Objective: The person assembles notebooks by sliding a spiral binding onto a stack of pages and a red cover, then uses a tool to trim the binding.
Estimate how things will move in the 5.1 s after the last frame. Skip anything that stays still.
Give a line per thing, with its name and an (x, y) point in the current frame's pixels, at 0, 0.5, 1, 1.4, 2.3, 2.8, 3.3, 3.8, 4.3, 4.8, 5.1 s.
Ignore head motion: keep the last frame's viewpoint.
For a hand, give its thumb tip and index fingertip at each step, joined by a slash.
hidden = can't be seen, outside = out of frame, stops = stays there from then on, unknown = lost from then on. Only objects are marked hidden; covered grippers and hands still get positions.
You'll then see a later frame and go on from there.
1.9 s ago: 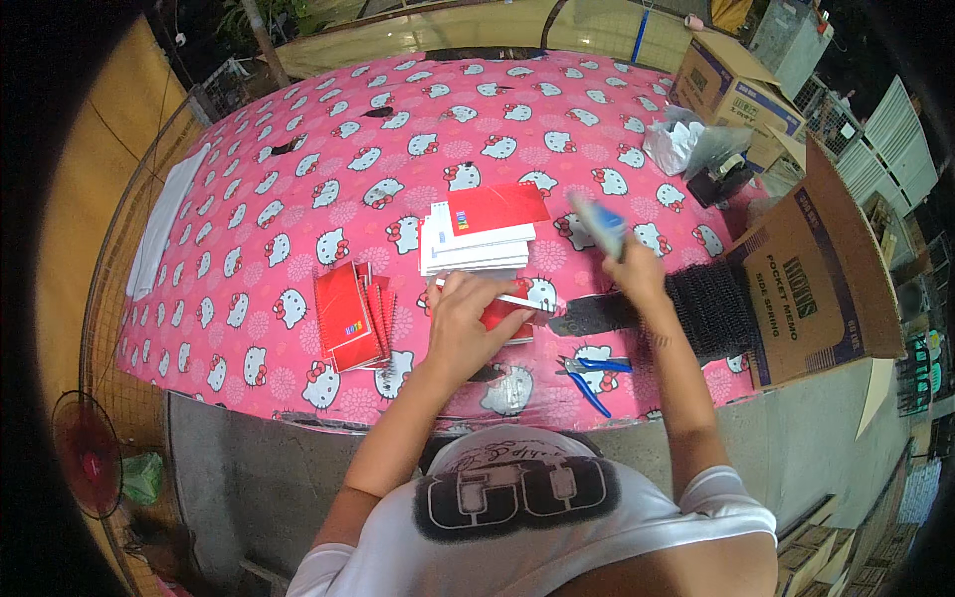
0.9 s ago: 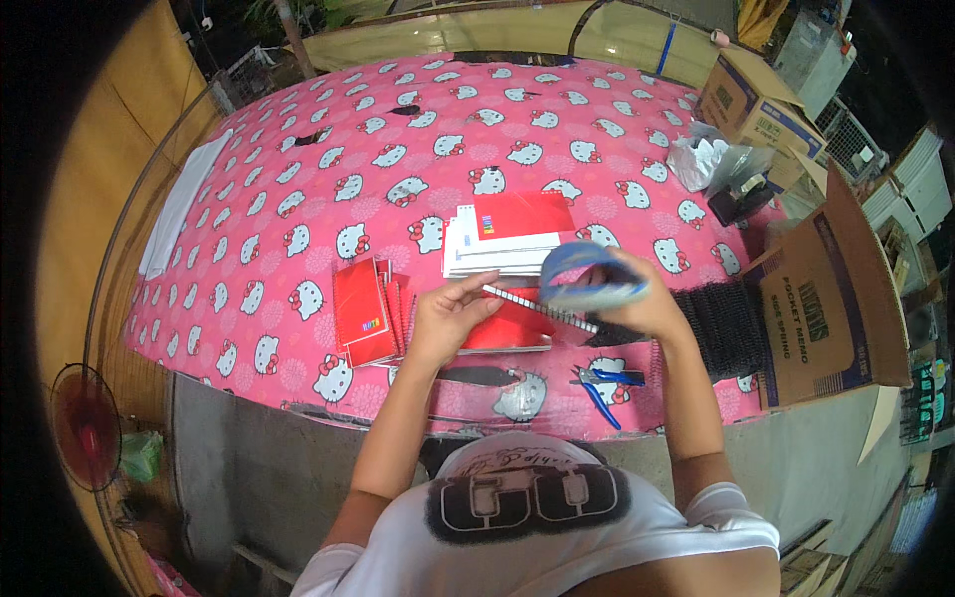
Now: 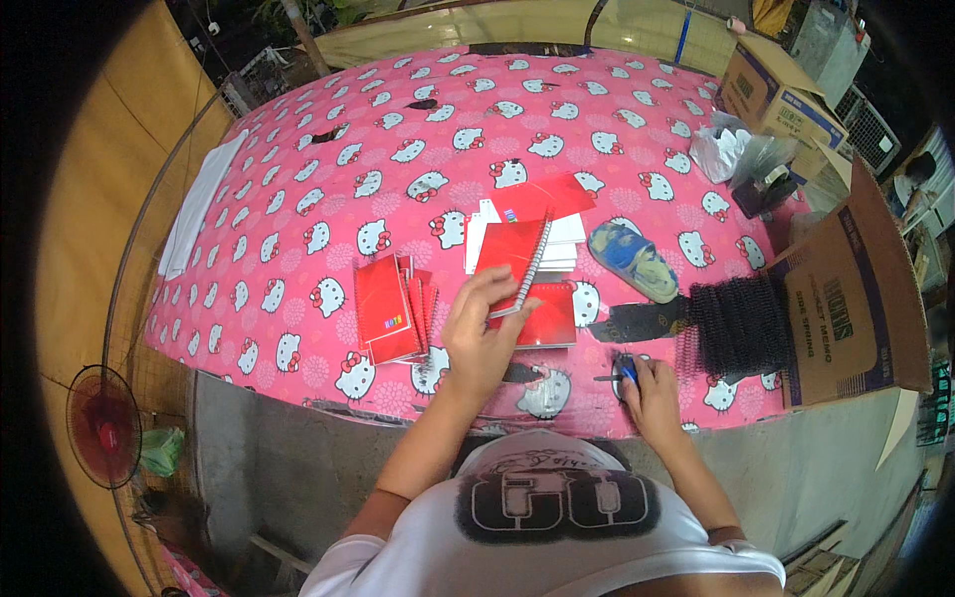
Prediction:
blue-handled cutting pliers: (624, 372) (541, 342) (624, 368) (628, 370) (637, 376) stops
red pocket notebook: (509, 264) (502, 270) (374, 312) (395, 308) stops
red pocket notebook: (540, 315) (540, 315) (540, 315) (508, 324) (514, 319) (535, 313) (545, 303) (534, 313) (531, 311) (536, 316) (543, 314)
black spiral binding coil: (533, 263) (530, 270) (390, 295) (415, 298) (408, 297) hidden hidden hidden hidden hidden hidden
black spiral binding coil: hidden hidden hidden hidden hidden hidden (690, 312) (607, 306) (588, 304) (580, 312) (567, 308)
left hand: (529, 299)/(516, 286) (521, 310)/(513, 302) (351, 246)/(325, 204) (408, 277)/(377, 243) (487, 316)/(487, 278) (527, 312)/(520, 279) (551, 310)/(545, 299) (556, 317)/(547, 302) (553, 317)/(547, 298) stops
right hand: (621, 385)/(633, 355) (551, 356)/(544, 340) (615, 375)/(624, 340) (486, 343)/(477, 330) (572, 307)/(585, 265) (541, 321)/(553, 301) (688, 309)/(694, 303) (598, 313)/(592, 293) (576, 313)/(583, 287) (566, 318)/(578, 307) (571, 309)/(572, 302)

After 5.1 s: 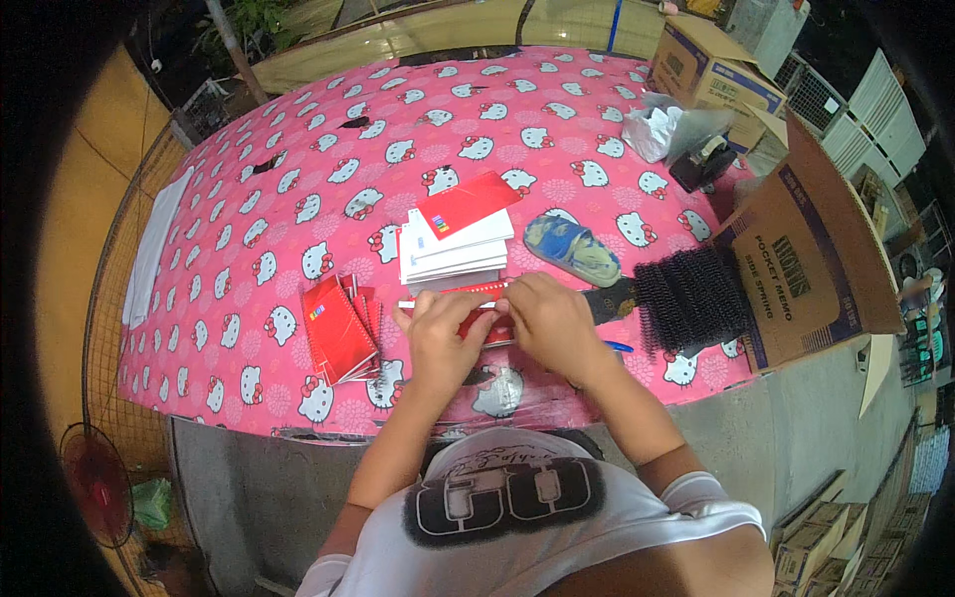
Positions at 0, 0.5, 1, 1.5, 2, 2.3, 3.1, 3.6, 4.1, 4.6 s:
blue and yellow slipper: (571, 248) (641, 247) (574, 274) (530, 262) (568, 234) (564, 256) stops
blue-handled cutting pliers: (613, 348) (613, 348) (613, 348) (613, 348) (613, 348) (568, 356) (448, 353) (543, 331) hidden hidden
red pocket notebook: (463, 310) (493, 308) (493, 304) (519, 314) (521, 305) (434, 243) (450, 258) (336, 331) (329, 327) (329, 327)
red pocket notebook: (480, 291) (480, 291) (480, 291) (480, 291) (480, 291) (480, 291) (480, 291) (480, 291) (480, 291) (463, 314)
black spiral binding coil: (507, 304) (545, 315) (529, 308) (527, 309) (529, 294) (458, 239) (469, 248) (357, 315) hidden hidden
left hand: (491, 318)/(485, 301) (518, 323)/(502, 296) (487, 310)/(473, 277) (478, 305)/(475, 275) (478, 298)/(472, 276) (448, 286)/(441, 272) (434, 300)/(428, 293) (316, 356)/(295, 363) (332, 333)/(311, 326) (367, 317)/(361, 308)
right hand: (511, 305)/(511, 297) (596, 270)/(598, 246) (573, 292)/(565, 260) (567, 287)/(563, 252) (583, 268)/(597, 251) (581, 366)/(590, 331) (502, 339)/(485, 327) (557, 343)/(566, 311) (439, 348)/(430, 342) (441, 348)/(430, 338)

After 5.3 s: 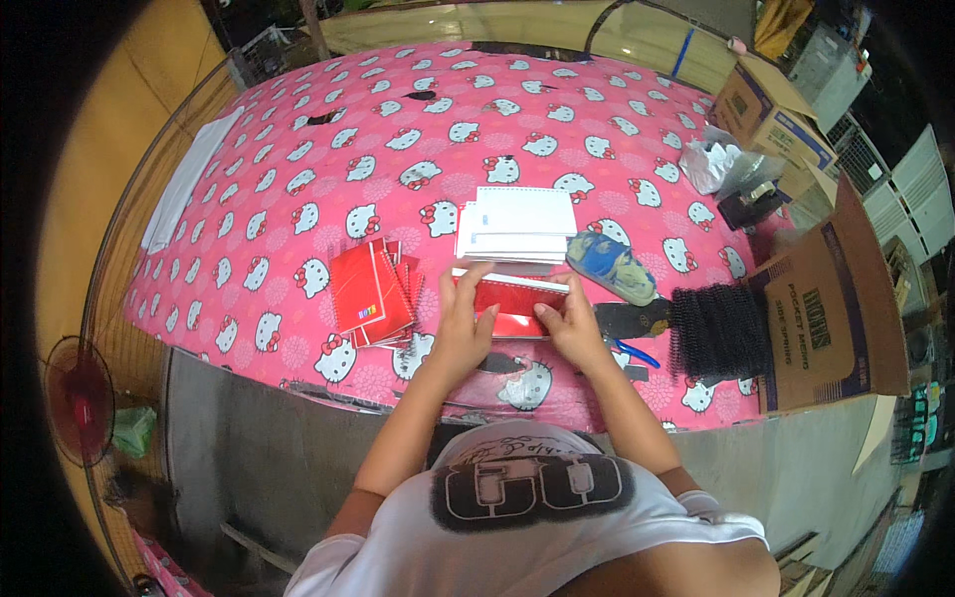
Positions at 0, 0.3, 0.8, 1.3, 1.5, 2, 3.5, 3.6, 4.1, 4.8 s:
blue and yellow slipper: (610, 267) (610, 267) (610, 267) (610, 267) (610, 267) (610, 267) (670, 278) (607, 284) (617, 266) (604, 275)
red pocket notebook: (512, 300) (517, 297) (528, 295) (531, 293) (527, 297) (526, 300) (545, 303) (550, 303) (552, 299) (562, 308)
black spiral binding coil: hidden hidden hidden (667, 311) (612, 308) (595, 305) (595, 316) (594, 312) (579, 304) (566, 302)
left hand: (499, 298)/(491, 261) (524, 302)/(519, 289) (550, 302)/(546, 284) (555, 297)/(546, 285) (557, 305)/(546, 288) (557, 308)/(549, 295) (560, 316)/(549, 292) (567, 316)/(555, 291) (556, 303)/(544, 279) (523, 294)/(525, 268)
right hand: (536, 306)/(546, 284) (597, 310)/(609, 291) (674, 304)/(681, 307) (667, 305)/(673, 298) (604, 312)/(603, 294) (582, 310)/(581, 297) (633, 297)/(633, 265) (630, 308)/(626, 274) (615, 304)/(619, 272) (606, 298)/(610, 270)

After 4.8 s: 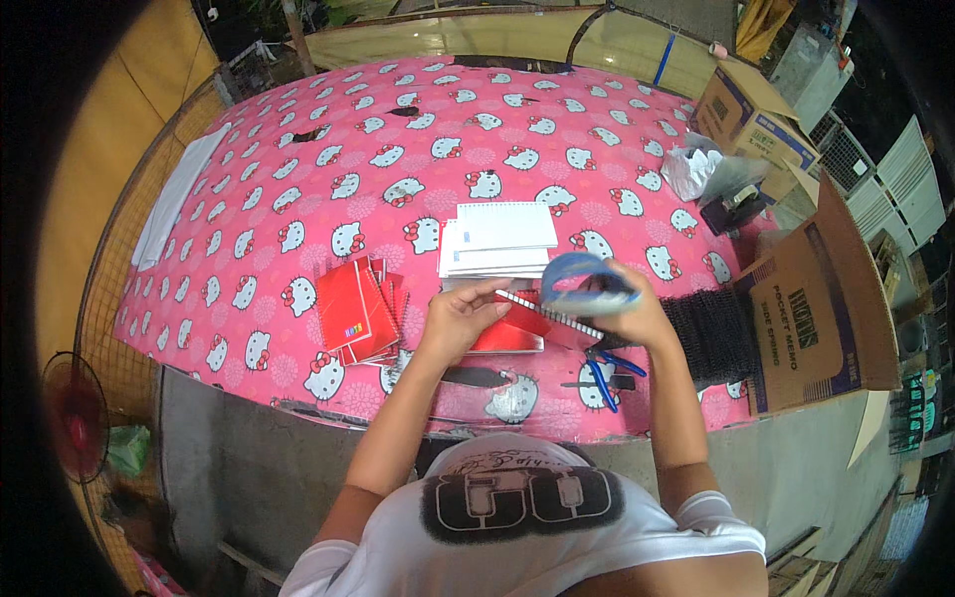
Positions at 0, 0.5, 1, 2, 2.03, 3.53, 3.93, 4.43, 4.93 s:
blue and yellow slipper: (588, 287) (592, 265) stops
blue-handled cutting pliers: (606, 370) (606, 370) (580, 349) (548, 355) (545, 354) (608, 365) stops
red pocket notebook: (546, 321) (525, 295) (494, 258) (497, 269) (496, 267) (353, 306) stops
red pocket notebook: (504, 334) (504, 334) (504, 334) (504, 334) (504, 334) (504, 334) (504, 334) (504, 334) (491, 319)
black spiral binding coil: (551, 315) (544, 280) (520, 256) (529, 269) (527, 265) hidden hidden hidden hidden
left hand: (507, 308)/(508, 282) (510, 304)/(507, 293) (497, 303)/(501, 287) (495, 303)/(506, 290) (493, 302)/(505, 289) (447, 259)/(439, 230) (443, 289)/(428, 256) (415, 319)/(416, 301) (436, 323)/(442, 313)
right hand: (591, 309)/(593, 282) (600, 302)/(615, 278) (573, 368)/(586, 330) (551, 351)/(545, 326) (555, 351)/(551, 325) (525, 233)/(510, 196) (517, 242)/(497, 204) (476, 346)/(453, 334) (478, 336)/(458, 310)

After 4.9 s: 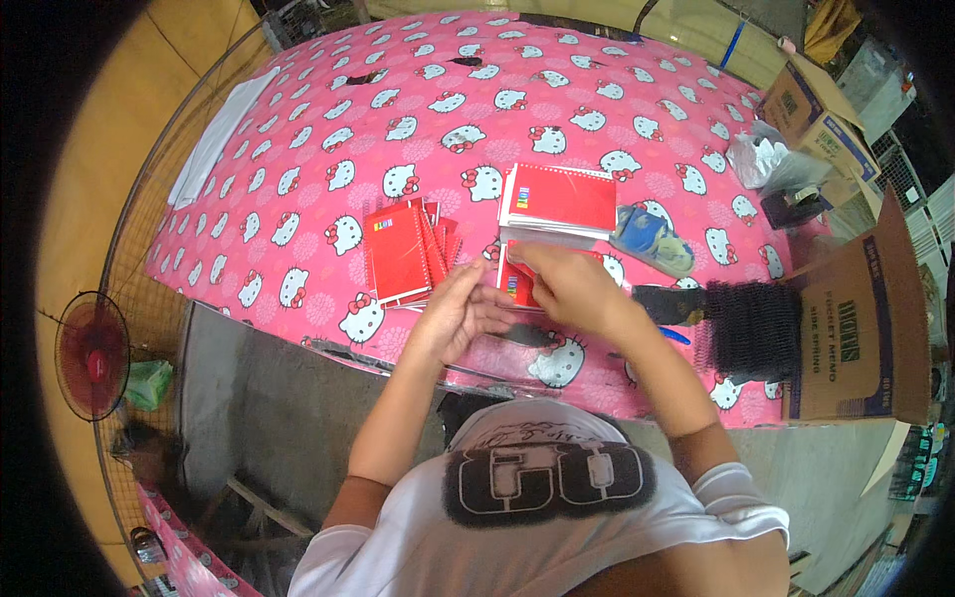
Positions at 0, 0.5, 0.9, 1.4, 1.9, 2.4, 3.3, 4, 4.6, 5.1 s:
blue and yellow slipper: (652, 240) (652, 240) (652, 240) (652, 240) (652, 240) (652, 240) (652, 240) (644, 232) (649, 265) (670, 272)
red pocket notebook: (545, 276) (555, 276) (567, 275) (572, 280) (571, 282) (573, 283) (566, 277) (576, 279) (590, 279) (593, 288)
black spiral binding coil: hidden hidden (705, 309) (657, 292) (642, 291) (640, 290) (624, 284) (633, 298) (628, 295) (624, 299)
left hand: (487, 274)/(495, 265) (533, 276)/(536, 238) (588, 278)/(587, 268) (601, 291)/(596, 273) (601, 290)/(597, 272) (602, 290)/(596, 272) (597, 287)/(594, 268) (601, 297)/(598, 271) (603, 290)/(603, 254) (572, 277)/(569, 242)
right hand: (530, 293)/(513, 262) (583, 289)/(597, 267) (692, 302)/(701, 302) (644, 298)/(645, 279) (643, 293)/(640, 280) (643, 290)/(637, 278) (618, 287)/(626, 275) (664, 257)/(672, 243) (663, 295)/(663, 265) (642, 292)/(645, 260)

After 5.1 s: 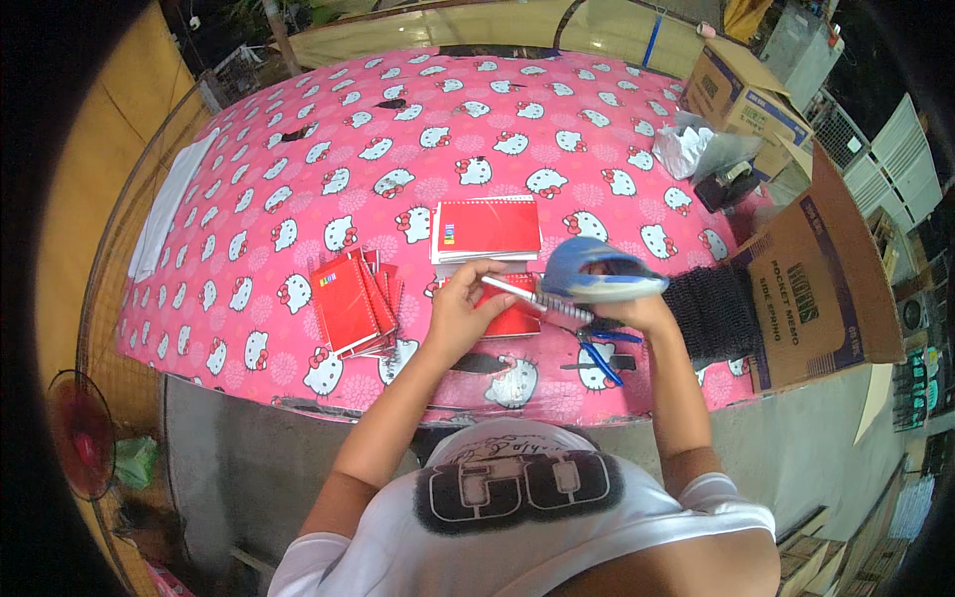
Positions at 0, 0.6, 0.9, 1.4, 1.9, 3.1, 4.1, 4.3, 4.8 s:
blue-handled cutting pliers: (601, 348) (601, 348) (601, 348) (601, 348) (601, 348) hidden (594, 342) (596, 345) (535, 307)
red pocket notebook: (533, 304) (545, 300) (530, 289) (520, 293) (519, 295) (508, 300) (503, 271) (477, 219) (490, 247)
black spiral binding coil: (564, 309) (571, 296) (553, 280) (545, 284) (547, 287) (522, 294) (513, 255) (513, 209) (514, 245)
left hand: (511, 297)/(502, 265) (523, 292)/(525, 276) (521, 287)/(518, 272) (508, 290)/(505, 277) (511, 293)/(506, 281) (504, 303)/(495, 280) (497, 273)/(485, 260) (496, 278)/(494, 263) (496, 288)/(490, 273)
right hand: (582, 298)/(578, 267) (623, 267)/(628, 255) (551, 294)/(558, 269) (538, 310)/(547, 271) (539, 295)/(545, 281) (516, 323)/(533, 301) (592, 360)/(606, 325) (595, 361)/(607, 330) (531, 339)/(542, 294)

